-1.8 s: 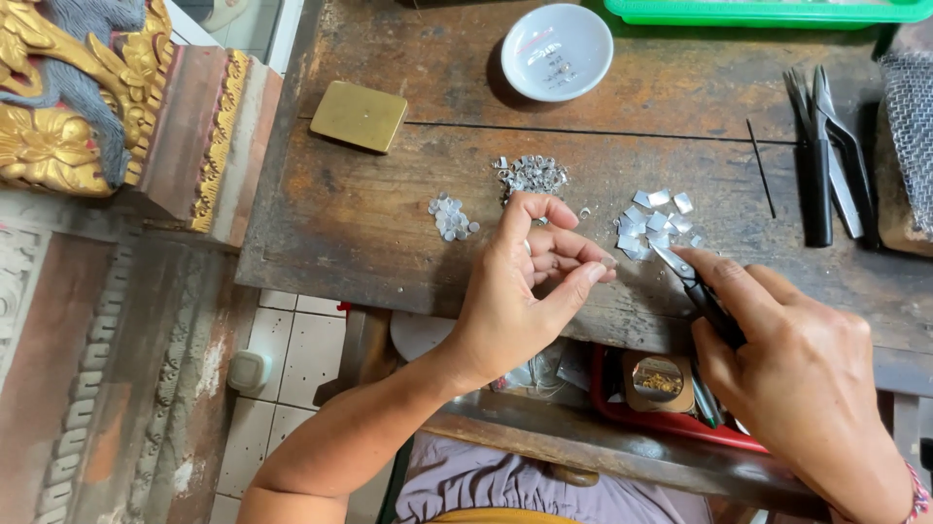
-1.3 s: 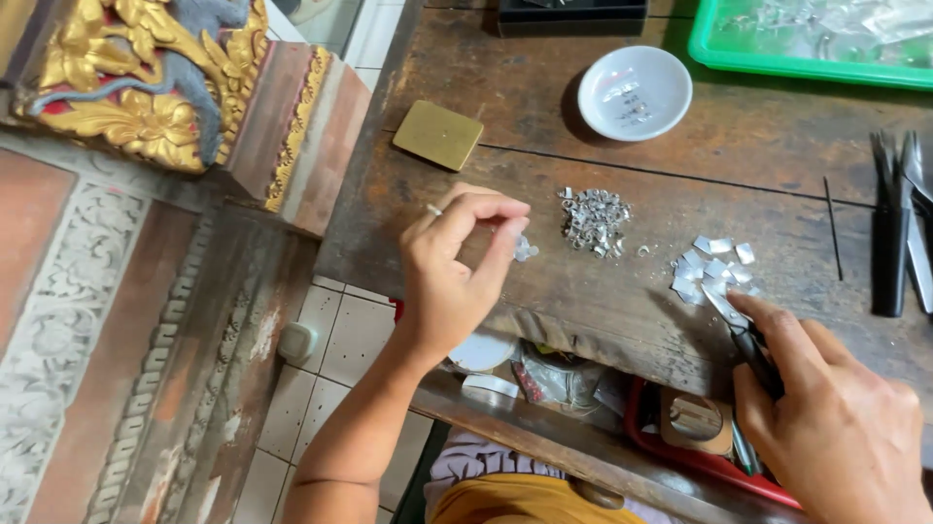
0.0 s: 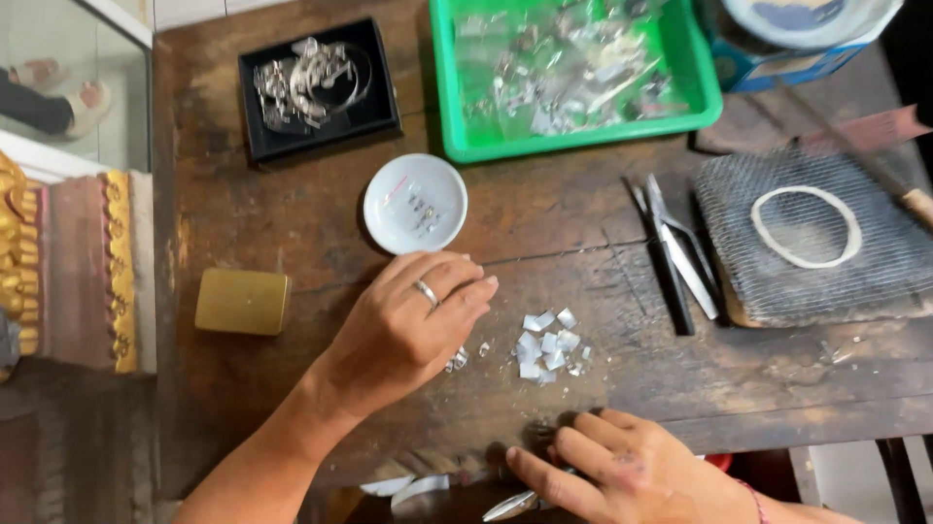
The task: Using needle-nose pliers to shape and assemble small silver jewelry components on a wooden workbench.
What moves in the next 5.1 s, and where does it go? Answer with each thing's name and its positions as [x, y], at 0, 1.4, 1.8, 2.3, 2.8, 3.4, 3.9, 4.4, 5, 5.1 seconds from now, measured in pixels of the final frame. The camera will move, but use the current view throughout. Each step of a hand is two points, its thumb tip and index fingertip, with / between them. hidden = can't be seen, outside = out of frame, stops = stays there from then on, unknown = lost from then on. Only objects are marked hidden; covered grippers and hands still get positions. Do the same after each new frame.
black-handled pliers: [519, 504] [540, 478] [621, 436] [599, 457] [611, 460] [619, 457] [556, 468] [541, 468] [551, 476] [552, 475]
small silver sheet piece: hidden hidden hidden hidden [552, 440] [553, 464] [510, 428] [505, 445] [513, 464] [513, 463]
left hand: [484, 294]/[492, 285] [503, 308]/[514, 315] [513, 391]/[527, 389] [524, 421]/[530, 407] [526, 439]/[526, 442] [530, 478]/[519, 480] [500, 431]/[491, 455] [499, 448]/[483, 473] [513, 467]/[491, 487] [514, 468]/[491, 486]
right hand: [549, 474]/[513, 447] [575, 460]/[530, 430] [572, 432]/[578, 403] [584, 426]/[572, 422] [571, 430]/[578, 429] [574, 453]/[583, 458] [530, 503]/[527, 491] [514, 510]/[507, 491] [524, 512]/[524, 504] [526, 511]/[532, 508]

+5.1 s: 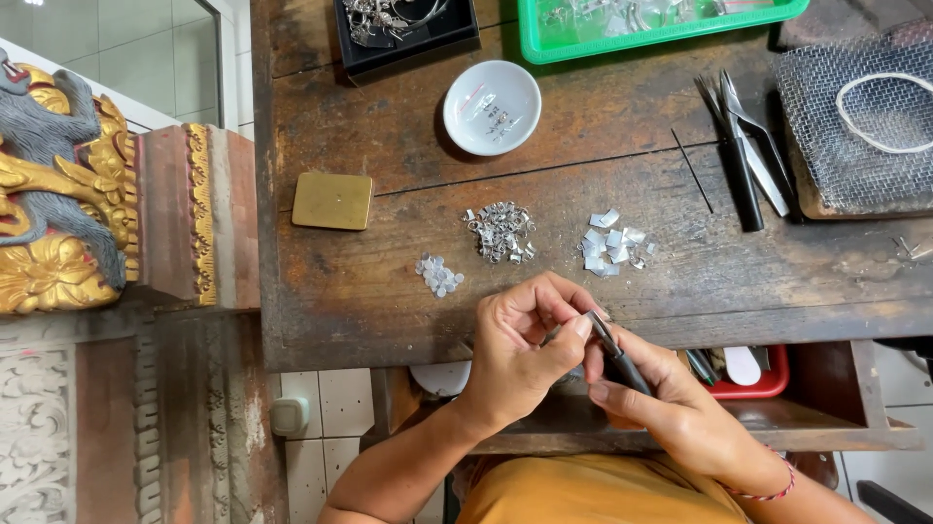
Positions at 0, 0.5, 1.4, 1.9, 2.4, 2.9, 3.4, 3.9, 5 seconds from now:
black-handled pliers: [615, 357] [620, 349] [611, 353] [613, 357] [631, 346] [634, 351] stops
small silver sheet piece: [588, 316] [591, 306] [587, 312] [588, 315] [607, 301] [621, 307] stops
left hand: [589, 319]/[567, 337] [572, 299]/[573, 312] [587, 314]/[568, 333] [586, 316]/[575, 329] [614, 317]/[595, 296] [620, 323]/[611, 307] [621, 318]/[615, 305] [622, 324]/[618, 308] [622, 310]/[630, 295]
right hand: [590, 386]/[596, 386] [598, 384]/[611, 384] [589, 391]/[590, 381] [600, 403]/[604, 388] [608, 388]/[614, 378] [614, 388]/[609, 378] [617, 391]/[623, 384] [615, 396]/[622, 391] [619, 392]/[629, 391]

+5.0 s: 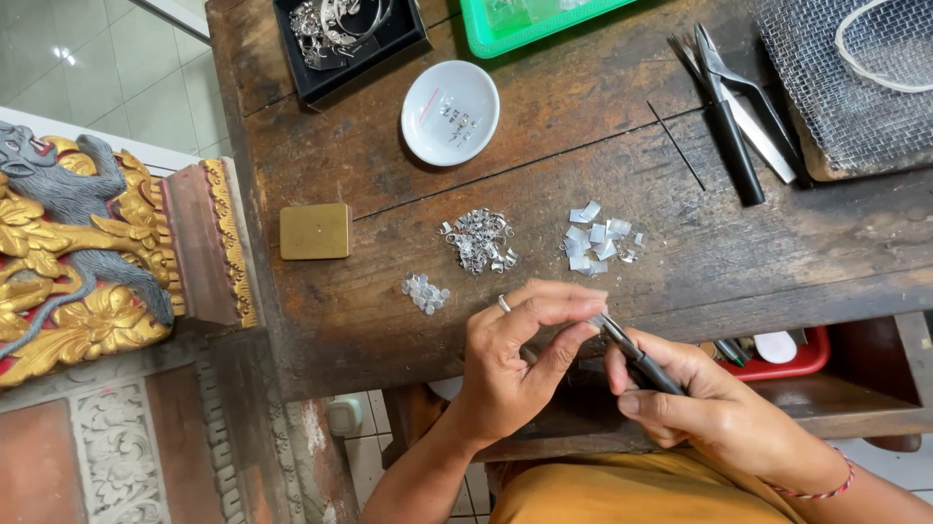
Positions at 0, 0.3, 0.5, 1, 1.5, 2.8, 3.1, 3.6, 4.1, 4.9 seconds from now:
black-handled pliers: [634, 355] [630, 360] [626, 373] [619, 373] [620, 370] [620, 368] [621, 368] [623, 358] [618, 366] [619, 374]
small silver sheet piece: [596, 319] [592, 328] [586, 341] [580, 341] [578, 332] [575, 330] [576, 328] [580, 323] [577, 335] [578, 344]
left hand: [590, 327]/[599, 308] [588, 341]/[584, 348] [583, 345]/[573, 360] [579, 345]/[566, 359] [577, 336]/[569, 349] [575, 338]/[564, 353] [575, 337]/[566, 348] [578, 334]/[571, 338] [576, 343]/[565, 360] [575, 345]/[564, 359]
right hand: [617, 399]/[629, 397] [606, 396]/[614, 395] [600, 409]/[609, 405] [597, 417]/[605, 407] [604, 417]/[611, 406] [606, 415]/[601, 397] [611, 417]/[606, 398] [606, 402]/[609, 391] [599, 403]/[593, 391] [605, 416]/[597, 401]

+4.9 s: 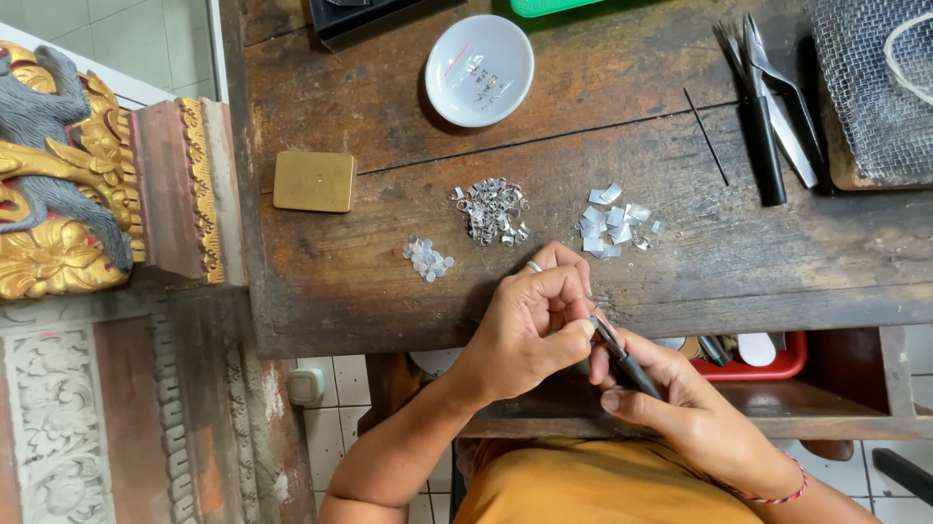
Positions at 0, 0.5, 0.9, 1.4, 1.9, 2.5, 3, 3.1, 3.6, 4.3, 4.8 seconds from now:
left hand: [588, 323]/[577, 335] [587, 328]/[573, 336] [584, 331]/[571, 337] [595, 314]/[587, 321] [585, 317]/[577, 331] [588, 318]/[576, 330] [592, 314]/[582, 324] [597, 311]/[590, 318] [591, 323]/[572, 337] [592, 318]/[569, 337] [594, 313]/[580, 324]
right hand: [602, 398]/[595, 383] [606, 402]/[607, 394] [609, 409]/[612, 398] [602, 385]/[604, 377] [602, 391]/[597, 381] [604, 397]/[606, 389] [608, 396]/[614, 386] [607, 384]/[611, 379] [601, 383]/[601, 374] stops

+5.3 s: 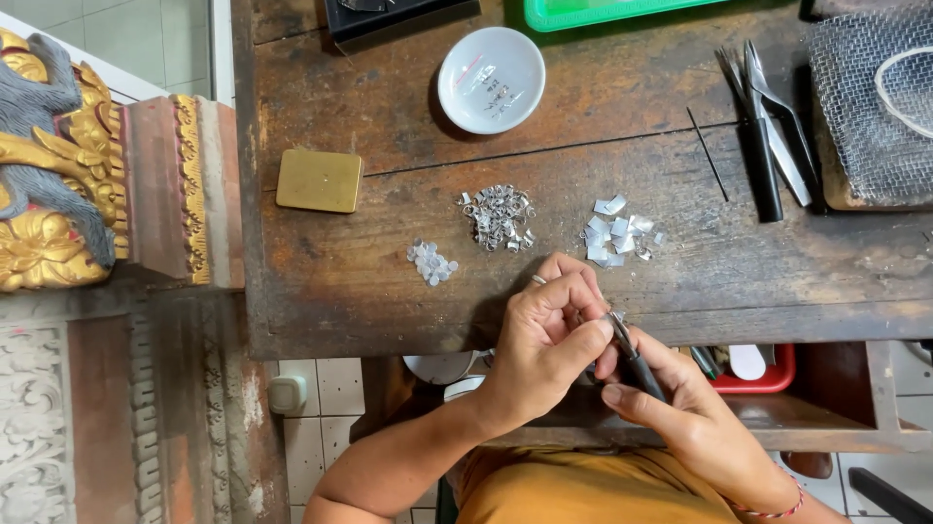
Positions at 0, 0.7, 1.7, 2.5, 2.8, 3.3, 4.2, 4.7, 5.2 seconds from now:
black-handled pliers: [630, 357] [633, 360] [629, 361] [627, 360] [627, 363] [630, 367] [628, 383] [608, 386] [615, 386]
small silver sheet piece: [608, 319] [605, 326] [612, 326] [610, 321] [608, 322] [606, 328] [556, 272] [561, 261] [565, 253]
left hand: [613, 321]/[593, 343] [605, 330]/[588, 348] [608, 330]/[596, 346] [608, 325]/[594, 341] [605, 325]/[590, 339] [603, 330]/[590, 342] [546, 271]/[549, 284] [550, 265]/[534, 265] [572, 268]/[559, 243]
right hand: [604, 387]/[604, 384] [615, 401]/[611, 394] [605, 399]/[593, 378] [609, 400]/[600, 391] [613, 403]/[599, 391] [615, 407]/[605, 400] [610, 414]/[606, 410] [590, 408]/[584, 408] [591, 410]/[590, 406]

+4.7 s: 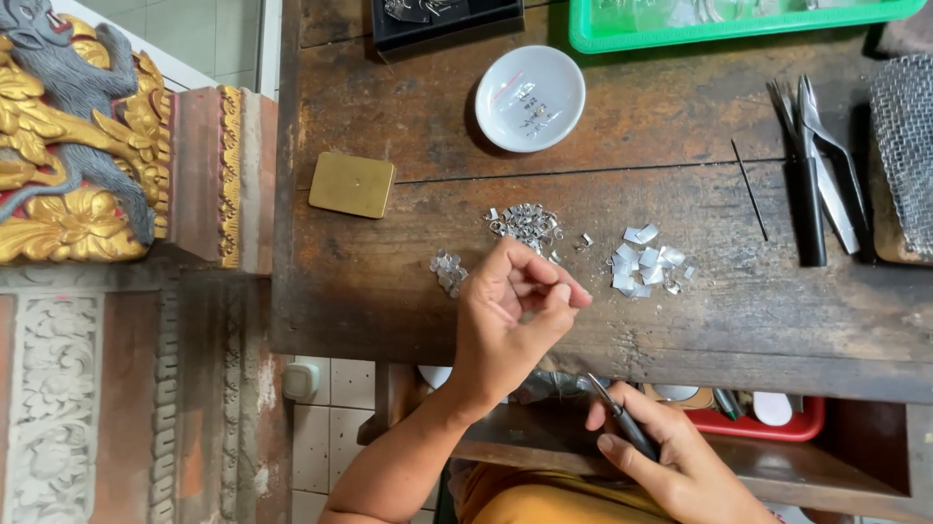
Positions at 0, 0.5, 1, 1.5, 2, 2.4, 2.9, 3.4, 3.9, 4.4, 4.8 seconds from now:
black-handled pliers: [618, 415] [625, 415] [722, 457] [845, 413] [853, 394] [691, 396] [696, 394] [751, 382] [713, 324] [683, 317] [688, 317]
small silver sheet piece: [580, 288] [586, 278] [591, 290] [591, 295] [598, 298] [597, 304] [599, 298] [596, 297] [588, 294] stops
left hand: [568, 290]/[553, 289] [592, 294]/[580, 268] [594, 301]/[600, 278] [600, 315]/[595, 286] [596, 313]/[599, 281] [598, 316]/[602, 296] [602, 313]/[604, 294] [601, 316]/[595, 285] [595, 308]/[592, 288] [590, 303]/[588, 283] [589, 301]/[594, 275]
right hand: [597, 436]/[591, 435] [599, 438]/[598, 433] [671, 449]/[670, 438] [776, 372]/[797, 389] [781, 361]/[806, 368] [722, 369]/[690, 360] [721, 371]/[686, 356] [722, 366]/[720, 345] [689, 313]/[694, 290] [700, 317]/[659, 283] [696, 311]/[662, 276]

